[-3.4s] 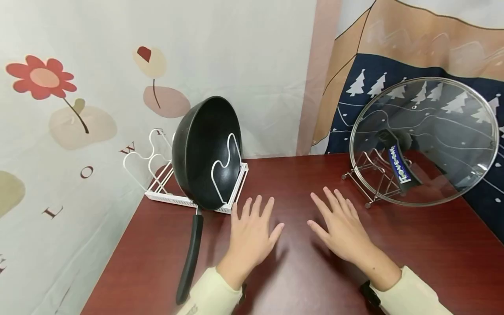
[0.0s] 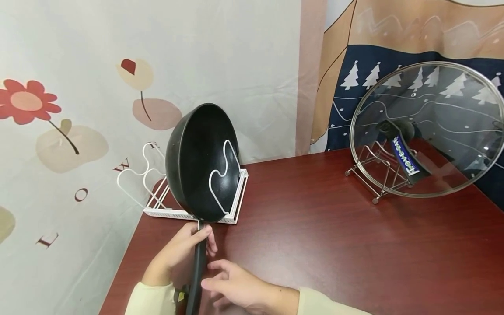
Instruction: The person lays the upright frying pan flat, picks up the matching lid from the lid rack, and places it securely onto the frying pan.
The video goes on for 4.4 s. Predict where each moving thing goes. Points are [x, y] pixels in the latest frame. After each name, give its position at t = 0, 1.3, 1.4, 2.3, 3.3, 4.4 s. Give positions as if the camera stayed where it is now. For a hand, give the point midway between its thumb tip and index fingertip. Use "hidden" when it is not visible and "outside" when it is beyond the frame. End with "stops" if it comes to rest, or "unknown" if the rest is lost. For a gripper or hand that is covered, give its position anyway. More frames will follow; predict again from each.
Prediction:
right hand: [197, 277] [184, 298] [183, 300] [181, 282] [184, 287] [184, 287]

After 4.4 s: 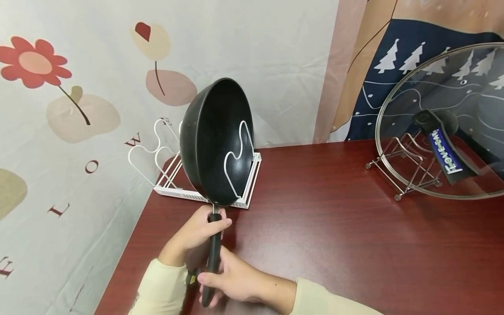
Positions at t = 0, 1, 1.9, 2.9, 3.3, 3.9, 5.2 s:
black frying pan: [217, 144] [217, 143] [216, 143] [214, 142] [210, 139] [207, 135] [198, 126]
left hand: [219, 227] [218, 227] [216, 227] [216, 227] [215, 226] [213, 223] [208, 225]
right hand: [192, 270] [189, 271] [188, 273] [187, 275] [186, 276] [185, 275] [181, 284]

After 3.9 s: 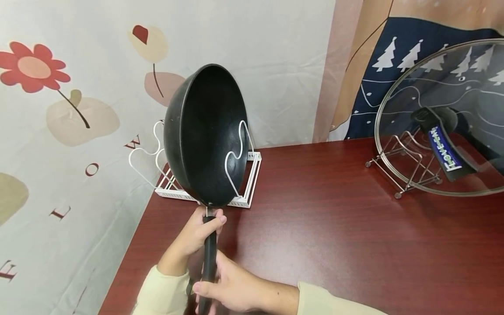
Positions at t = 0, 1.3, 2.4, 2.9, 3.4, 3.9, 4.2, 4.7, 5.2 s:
black frying pan: [206, 136] [197, 127] [187, 123] [182, 120] [175, 112] [171, 103] [167, 95] [175, 90] [184, 91]
left hand: [214, 224] [209, 226] [206, 229] [205, 230] [203, 228] [203, 226] [204, 224] [209, 222] [221, 224]
right hand: [187, 276] [182, 285] [182, 298] [181, 298] [181, 300] [181, 299] [181, 298] [189, 292] [203, 293]

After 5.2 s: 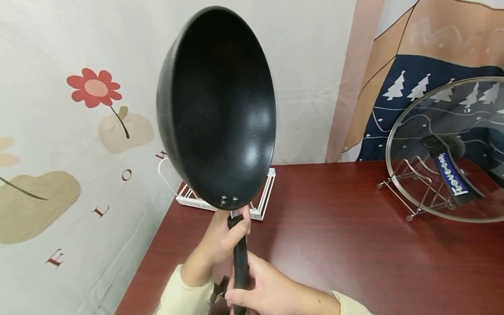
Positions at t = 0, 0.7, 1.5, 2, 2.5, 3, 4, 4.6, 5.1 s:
black frying pan: [217, 110] [231, 115] [247, 123] [257, 123] [262, 124] [248, 122] [268, 132] [281, 140] [292, 147]
left hand: [240, 227] [258, 223] [264, 229] [269, 225] [272, 226] [269, 220] [274, 231] [277, 236] [278, 241]
right hand: [221, 289] [237, 284] [237, 286] [237, 279] [237, 276] [246, 269] [340, 144] [343, 149] [348, 154]

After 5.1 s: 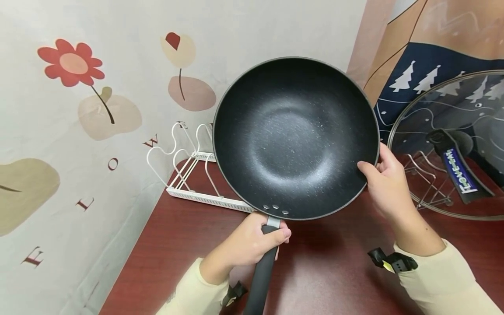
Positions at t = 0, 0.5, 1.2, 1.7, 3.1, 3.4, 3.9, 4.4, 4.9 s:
black frying pan: [296, 139] [305, 146] [317, 158] [321, 165] [322, 173] [321, 173] [322, 174] stops
left hand: [280, 240] [284, 242] [289, 248] [291, 252] [296, 252] [296, 252] [299, 254] stops
right hand: [355, 148] [364, 152] [373, 165] [374, 173] [375, 175] [369, 180] stops

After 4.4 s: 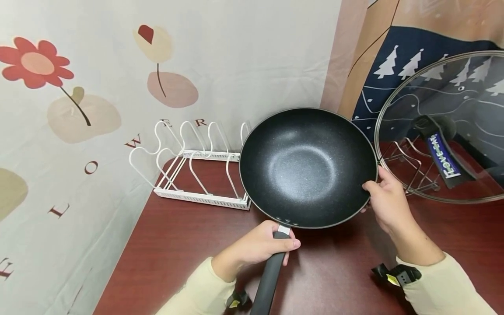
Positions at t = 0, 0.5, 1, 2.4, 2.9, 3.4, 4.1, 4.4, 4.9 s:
black frying pan: [308, 169] [307, 171] [307, 173] [305, 179] stops
right hand: [358, 172] [357, 173] [356, 174] [352, 181] [350, 182] [348, 182] [349, 180] [352, 177] [377, 163]

